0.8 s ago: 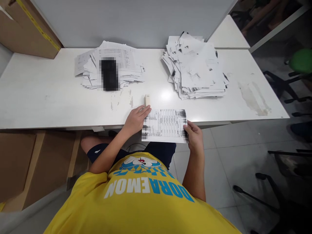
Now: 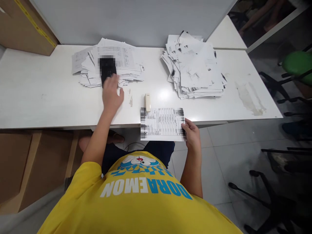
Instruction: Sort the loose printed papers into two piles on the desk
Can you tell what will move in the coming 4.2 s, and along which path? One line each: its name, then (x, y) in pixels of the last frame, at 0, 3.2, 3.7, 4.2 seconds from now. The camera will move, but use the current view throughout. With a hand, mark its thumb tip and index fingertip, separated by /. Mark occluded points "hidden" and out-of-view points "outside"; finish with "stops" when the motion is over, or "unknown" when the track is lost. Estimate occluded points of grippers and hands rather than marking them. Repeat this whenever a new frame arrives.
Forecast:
black smartphone: (108, 72) hidden hidden (78, 107)
printed sheets with black smudged edges: (163, 124) (166, 121) (181, 120) (194, 97)
right hand: (182, 123)/(183, 119) (183, 122)/(186, 118) (202, 124)/(207, 117) (212, 105)/(217, 99)

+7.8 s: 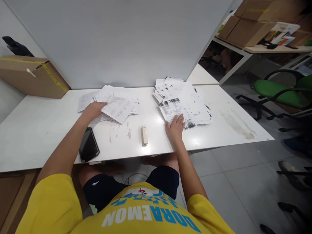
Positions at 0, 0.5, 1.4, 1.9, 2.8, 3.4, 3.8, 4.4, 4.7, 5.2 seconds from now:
printed sheets with black smudged edges: (176, 112) (179, 103) (176, 112) stops
sheets printed with a gray table: (117, 109) (105, 98) (131, 168) (117, 155) (123, 157) (129, 173) (156, 173) (169, 164) (170, 162) (168, 160)
left hand: (101, 111)/(106, 106) (91, 110)/(91, 105) (114, 181)/(116, 160) (111, 170)/(106, 157) (111, 168)/(111, 163) (108, 177)/(113, 167) (135, 167)/(127, 149) (145, 161)/(145, 148) (144, 156)/(149, 144) (143, 148)/(151, 143)
right hand: (167, 121)/(176, 115) (170, 102)/(173, 98) (149, 156)/(139, 152) (139, 157)/(138, 154) (143, 159)/(142, 161) (149, 163)/(148, 154) (174, 163)/(175, 165) (185, 156)/(188, 161) (186, 155)/(188, 159) (185, 154)/(187, 157)

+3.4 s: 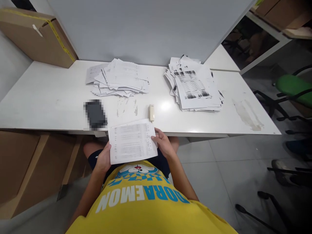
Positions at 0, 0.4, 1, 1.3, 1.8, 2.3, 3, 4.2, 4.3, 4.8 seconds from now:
sheets printed with a gray table: (133, 141) (157, 143) (169, 137) (171, 136) (170, 135) (209, 118) (191, 96) stops
left hand: (113, 143)/(117, 137) (139, 137)/(131, 123) (147, 135)/(149, 124) (148, 130)/(153, 120) (146, 124)/(155, 120) (106, 111)/(106, 106) (92, 111)/(89, 114) (91, 110)/(88, 113) stops
right hand: (152, 136)/(151, 129) (175, 138)/(175, 142) (186, 135)/(187, 140) (187, 134)/(188, 138) (187, 133)/(187, 136) (225, 125)/(226, 131) (195, 109)/(198, 110) (197, 106)/(199, 110) stops

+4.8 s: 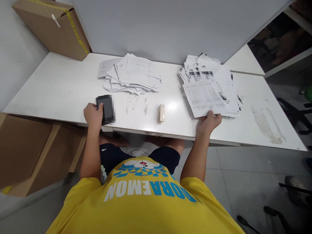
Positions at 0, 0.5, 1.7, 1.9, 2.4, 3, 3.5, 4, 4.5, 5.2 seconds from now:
sheets printed with a gray table: (204, 98) (204, 98) (203, 87) stops
white sheets with sparse print: (138, 70) (138, 70) (138, 70) (138, 70) (135, 71) (140, 69) (145, 83) (117, 124) (121, 131) (128, 132)
left hand: (101, 104)/(97, 106) (101, 104)/(97, 105) (104, 128)/(104, 125) (109, 141)/(112, 139) (108, 141)/(110, 139) (106, 142)/(108, 140) (124, 145)/(125, 139) (123, 133)/(124, 129) (119, 140)/(119, 134) (127, 140)/(127, 134)
right hand: (211, 110)/(212, 114) (212, 108)/(212, 114) (196, 96)/(195, 99) (158, 82)/(160, 79) (140, 83)/(144, 73) (144, 81)/(144, 74) (156, 93)/(156, 85) (131, 141)/(123, 134) (146, 136)/(141, 136) (147, 139)/(144, 133)

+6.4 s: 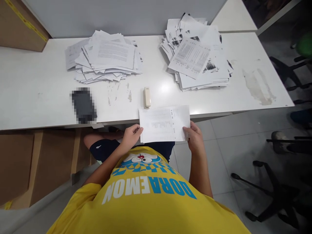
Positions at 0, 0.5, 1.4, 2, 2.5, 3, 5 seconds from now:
white sheets with sparse print: (164, 124) (168, 122) (168, 118) (168, 119) (167, 117) (167, 117) hidden
left hand: (143, 128)/(138, 134) (145, 124)/(141, 131) (145, 122)/(143, 128) (144, 112)/(150, 102) (143, 112)/(153, 103) (142, 113)/(152, 104) (142, 117)/(151, 106)
right hand: (183, 127)/(182, 122) (187, 125)/(187, 120) (187, 123)/(187, 118) (187, 123)/(187, 118) (187, 120)/(185, 114) (186, 121)/(186, 115) unknown

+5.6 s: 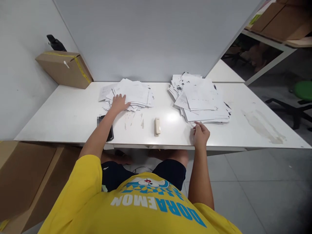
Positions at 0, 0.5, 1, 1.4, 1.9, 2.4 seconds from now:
sheets printed with text paragraphs: (134, 95) (135, 97) (136, 97) (144, 106) (145, 150) (147, 155)
left hand: (130, 102)/(125, 95) (127, 106)/(128, 109) (130, 107)/(131, 110) (135, 116)/(132, 119) (130, 168)/(131, 170) (125, 171)/(121, 154)

